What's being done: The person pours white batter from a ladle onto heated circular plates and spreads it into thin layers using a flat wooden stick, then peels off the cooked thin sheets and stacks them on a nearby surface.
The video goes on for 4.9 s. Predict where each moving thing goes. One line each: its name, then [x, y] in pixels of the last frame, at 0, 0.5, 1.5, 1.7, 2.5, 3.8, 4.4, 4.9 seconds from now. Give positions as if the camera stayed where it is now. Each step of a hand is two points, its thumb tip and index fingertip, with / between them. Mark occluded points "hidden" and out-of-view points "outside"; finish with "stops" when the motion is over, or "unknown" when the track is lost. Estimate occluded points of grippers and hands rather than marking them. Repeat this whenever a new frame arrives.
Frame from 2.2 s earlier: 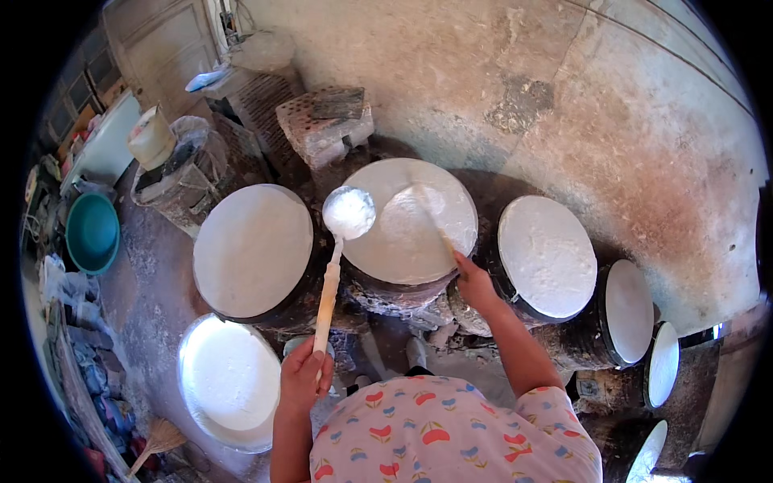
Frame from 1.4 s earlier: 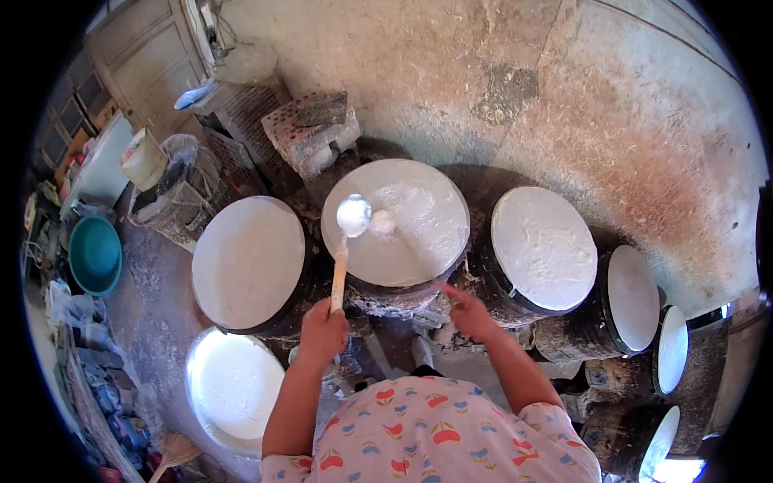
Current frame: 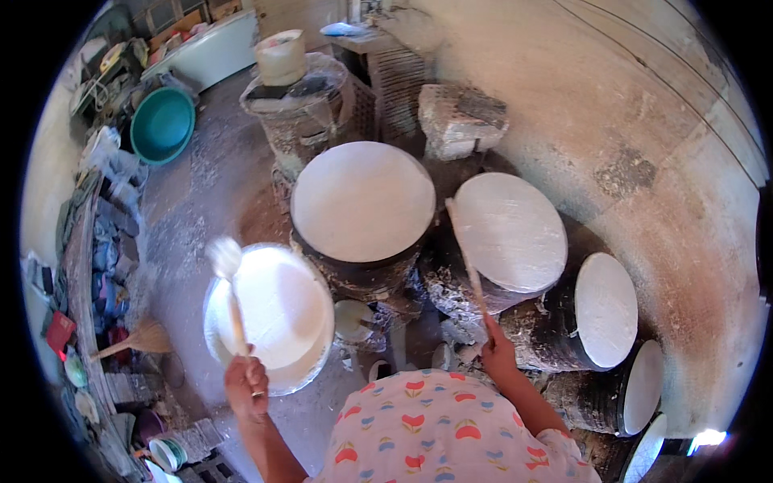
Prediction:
metal ladle with wooden handle: [233, 304] [280, 324] [187, 356] [248, 375] [322, 287] [654, 386] [691, 361] [668, 361]
flat wooden spreading stick: [467, 260] [415, 292] [375, 251] [393, 258] [428, 286] [629, 427] [638, 418] [638, 421]
left hand: [242, 359]/[250, 350] [281, 344]/[280, 348] [229, 432]/[227, 411] [260, 419]/[266, 411] [302, 363]/[310, 355] [634, 378]/[645, 372] [671, 370]/[672, 364] [649, 364]/[649, 364]
right hand: [488, 346]/[489, 315] [451, 347]/[440, 320] [419, 302]/[416, 286] [440, 316]/[433, 294] [477, 369]/[468, 346] [588, 462]/[604, 453] [605, 448]/[618, 438] [607, 446]/[619, 440]

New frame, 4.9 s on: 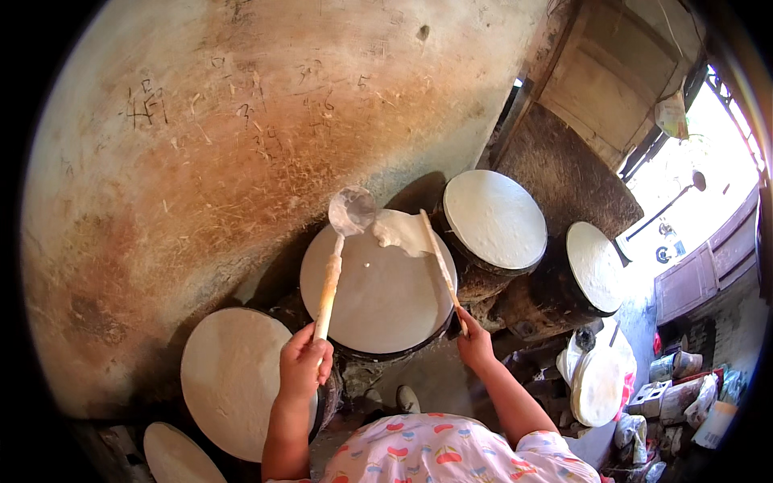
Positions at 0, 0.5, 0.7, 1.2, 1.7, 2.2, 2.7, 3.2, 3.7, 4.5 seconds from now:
metal ladle with wooden handle: [335, 263] [299, 266] [297, 275] [292, 290] [259, 296] [290, 315] [310, 317] [331, 335] [310, 354] [291, 387]
flat wooden spreading stick: [442, 268] [368, 290] [432, 274] [371, 290] [374, 292] [392, 289] [380, 270] [399, 288] [373, 328] [427, 336]
left hand: [323, 340]/[328, 323] [295, 353]/[304, 338] [296, 361]/[303, 351] [306, 372]/[309, 357] [293, 400]/[302, 376] [318, 402]/[319, 383] [343, 405]/[341, 386] [356, 420]/[357, 400] [323, 438]/[330, 418] [306, 459]/[310, 444]
right hand: [462, 337]/[461, 309] [420, 345]/[400, 324] [453, 322]/[443, 298] [439, 330]/[421, 310] [455, 317]/[429, 304] [456, 299]/[434, 292] [443, 294]/[424, 287] [460, 309]/[436, 298] [443, 374]/[426, 362] [474, 399]/[459, 380]

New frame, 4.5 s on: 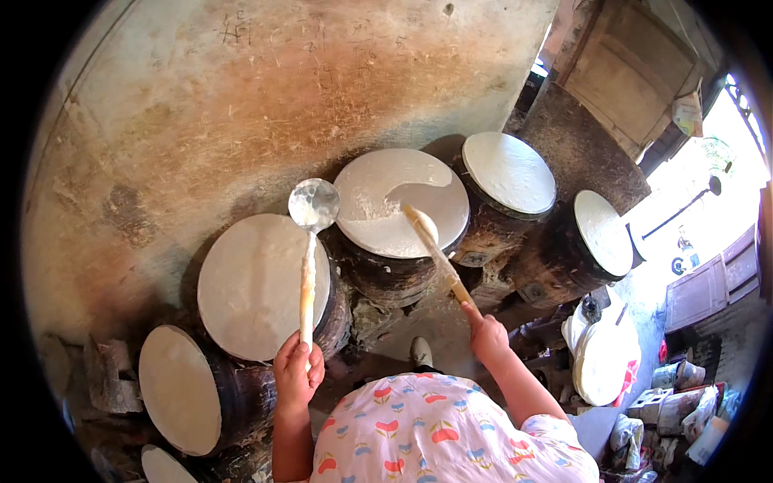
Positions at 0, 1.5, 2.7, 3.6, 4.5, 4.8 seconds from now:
metal ladle with wooden handle: [309, 263] [329, 251] [341, 229] [361, 257] [209, 256] [138, 405]
flat wooden spreading stick: [438, 257] [451, 194] [444, 193] [405, 235] [410, 255] [409, 267]
left hand: [305, 343]/[313, 330] [330, 336]/[336, 321] [331, 321]/[340, 304] [342, 328]/[358, 319] [247, 391]/[260, 345] outside/[209, 456]
right hand: [477, 329]/[465, 305] [474, 244]/[470, 223] [466, 246]/[459, 224] [451, 308]/[436, 275] [476, 301]/[455, 285] [483, 312]/[459, 292]

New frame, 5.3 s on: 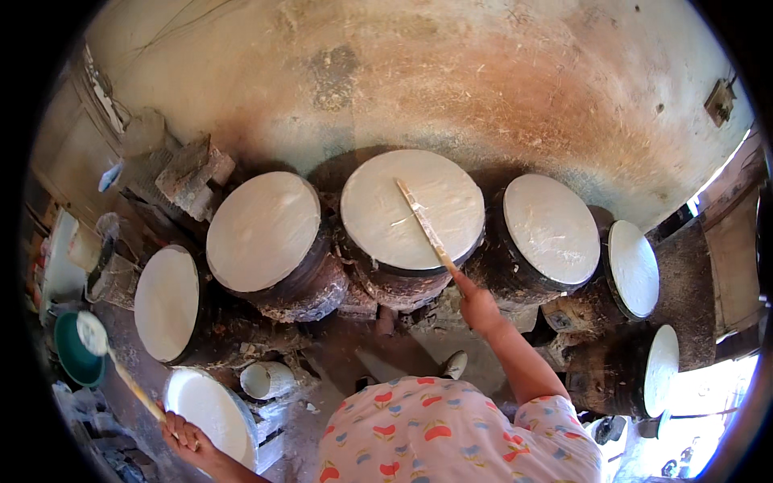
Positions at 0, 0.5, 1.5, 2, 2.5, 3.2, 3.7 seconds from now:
metal ladle with wooden handle: [121, 371] [222, 435] [238, 428] stops
flat wooden spreading stick: [429, 233] [413, 245] [340, 244] [310, 274] [346, 295] [368, 262] [251, 308]
left hand: [162, 424]/[159, 400] [214, 441]/[217, 440] [287, 468]/[288, 466] [291, 442]/[292, 440] [296, 411]/[300, 410] [287, 419]/[290, 418] [260, 408]/[262, 406]
right hand: [460, 297]/[454, 269] [444, 314]/[436, 285] [393, 300]/[372, 276] [381, 324]/[352, 305] [412, 367]/[393, 342] [422, 335]/[410, 311] [322, 355]/[298, 328]

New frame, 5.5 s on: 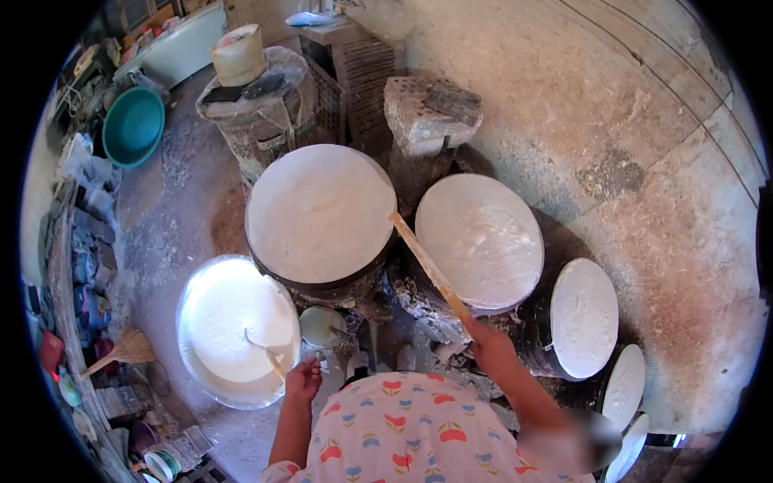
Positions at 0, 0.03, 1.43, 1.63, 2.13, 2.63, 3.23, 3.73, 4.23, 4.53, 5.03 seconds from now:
flat wooden spreading stick: [430, 268] [431, 263] [417, 311] [422, 315] [414, 307] [406, 302] [402, 300] [411, 298] [394, 295] [386, 283] [407, 270]
thin round white cooked sheet: [320, 214] [320, 214] [320, 214] [320, 214] [322, 212] [321, 208] [323, 208] [332, 183] [325, 207] [320, 201] [332, 177]
left hand: [309, 361]/[313, 359] [308, 361]/[313, 359] [310, 322]/[311, 316] [329, 293]/[326, 281] [358, 265]/[357, 259] [341, 264]/[340, 255] [321, 263]/[323, 257] [282, 196]/[283, 191] [304, 281]/[294, 239] [271, 262]/[275, 242] [265, 191]/[273, 177]
right hand: [476, 341]/[464, 313] [475, 338]/[463, 310] [476, 368]/[459, 348] [480, 370]/[463, 349] [478, 372]/[461, 352] [471, 365]/[456, 347] [465, 368]/[451, 345] [467, 367]/[453, 344] [451, 358]/[434, 334] [451, 362]/[435, 334] [454, 349]/[441, 320]

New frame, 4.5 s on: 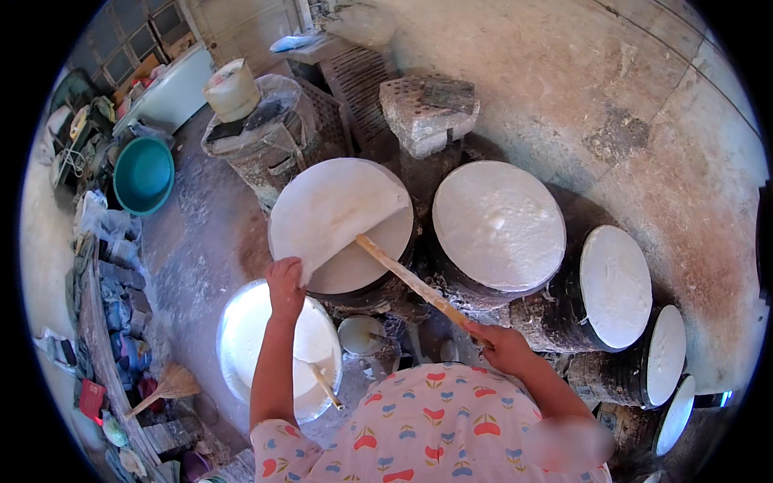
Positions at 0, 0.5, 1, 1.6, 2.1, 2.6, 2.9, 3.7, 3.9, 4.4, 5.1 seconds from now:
flat wooden spreading stick: [412, 281] [429, 266] [438, 274] [438, 241] [440, 239] [428, 244] [426, 248] [391, 284] [394, 284] [408, 299] [423, 300]
thin round white cooked sheet: [336, 215] [342, 190] [341, 220] [340, 194] [337, 190] [338, 190] [338, 190] [338, 223] [342, 222] [345, 213] [331, 205]
left hand: [299, 280]/[299, 261] [280, 215]/[285, 200] [383, 267]/[364, 232] [344, 208]/[345, 210] [346, 194]/[347, 195] [346, 190]/[348, 189] [343, 192]/[345, 191] [264, 251]/[257, 249] [271, 246]/[275, 251] [293, 202]/[293, 199] [275, 186]/[279, 181]
right hand: [487, 349]/[467, 324] [488, 336]/[470, 309] [482, 334]/[466, 307] [482, 305]/[468, 278] [486, 302]/[472, 281] [473, 295]/[462, 280] [471, 298]/[460, 283] [438, 326]/[416, 304] [443, 327]/[422, 306] [465, 341]/[443, 322] [475, 348]/[457, 327]

